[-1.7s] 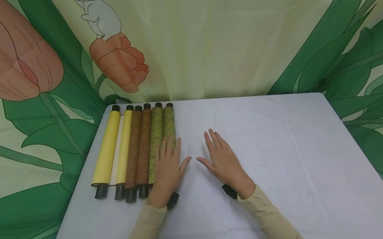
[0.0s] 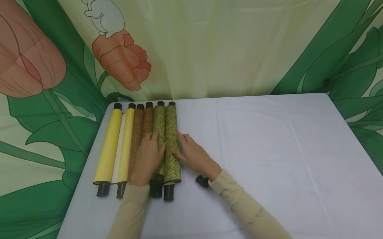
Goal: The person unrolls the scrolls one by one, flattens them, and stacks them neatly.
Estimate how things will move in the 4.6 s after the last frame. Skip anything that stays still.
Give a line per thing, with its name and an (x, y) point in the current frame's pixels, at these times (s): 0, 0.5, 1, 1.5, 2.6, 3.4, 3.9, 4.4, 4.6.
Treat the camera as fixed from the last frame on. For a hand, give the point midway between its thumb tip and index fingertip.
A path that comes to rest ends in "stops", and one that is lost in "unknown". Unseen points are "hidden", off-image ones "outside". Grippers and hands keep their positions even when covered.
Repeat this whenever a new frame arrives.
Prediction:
green patterned scroll: (165, 142) (165, 142) (165, 142) (165, 142) (168, 141) (182, 139) (191, 139) (199, 140) (202, 140)
left hand: (163, 137) (162, 137) (162, 136) (162, 135) (162, 137) (177, 135) (186, 134) (194, 136) (197, 136)
right hand: (176, 142) (174, 139) (172, 139) (172, 140) (175, 138) (190, 137) (198, 137) (207, 139) (210, 139)

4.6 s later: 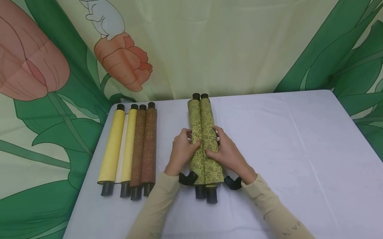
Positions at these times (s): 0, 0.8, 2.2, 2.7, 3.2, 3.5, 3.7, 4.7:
green patterned scroll: (202, 139) (215, 140) (220, 143) stops
left hand: (198, 136) (211, 136) (215, 137) (214, 138) (212, 137) (215, 138) (217, 140) (212, 141)
right hand: (211, 138) (224, 139) (229, 141) (229, 141) (227, 141) (225, 141) (224, 143) (228, 144)

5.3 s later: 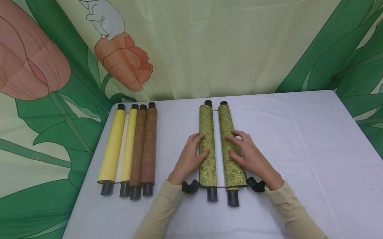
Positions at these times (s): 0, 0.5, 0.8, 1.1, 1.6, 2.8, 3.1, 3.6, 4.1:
left hand: (209, 142) (207, 143) (205, 143) (204, 142) (221, 137) (213, 142) (212, 143) (209, 144) (207, 145)
right hand: (229, 144) (230, 144) (233, 144) (232, 143) (225, 140) (229, 142) (230, 142) (233, 142) (237, 142)

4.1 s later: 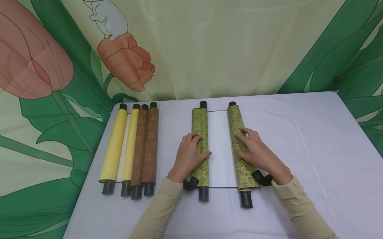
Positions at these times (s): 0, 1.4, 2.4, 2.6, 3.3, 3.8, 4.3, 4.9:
left hand: (208, 145) (197, 144) (192, 144) (191, 145) (186, 146) (184, 147) stops
right hand: (239, 143) (244, 146) (252, 145) (250, 146) (252, 149) (253, 150) (257, 150) (265, 148)

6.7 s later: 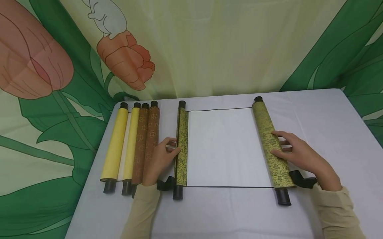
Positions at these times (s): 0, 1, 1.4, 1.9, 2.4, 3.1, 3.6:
green patterned scroll: (226, 145) (227, 145) (228, 145) (227, 145) (227, 145) (228, 143) (234, 137)
left hand: (180, 144) (183, 146) (184, 147) (184, 147) (184, 147) (184, 144) (189, 139)
right hand: (274, 142) (277, 143) (278, 143) (277, 145) (276, 145) (280, 144) (290, 138)

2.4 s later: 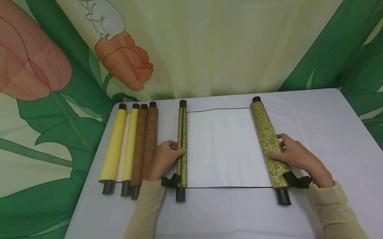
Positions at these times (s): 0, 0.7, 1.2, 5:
green patterned scroll: (226, 145) (227, 144) (232, 137) (283, 133)
left hand: (183, 148) (183, 144) (188, 140) (235, 132)
right hand: (274, 145) (278, 144) (288, 138) unknown

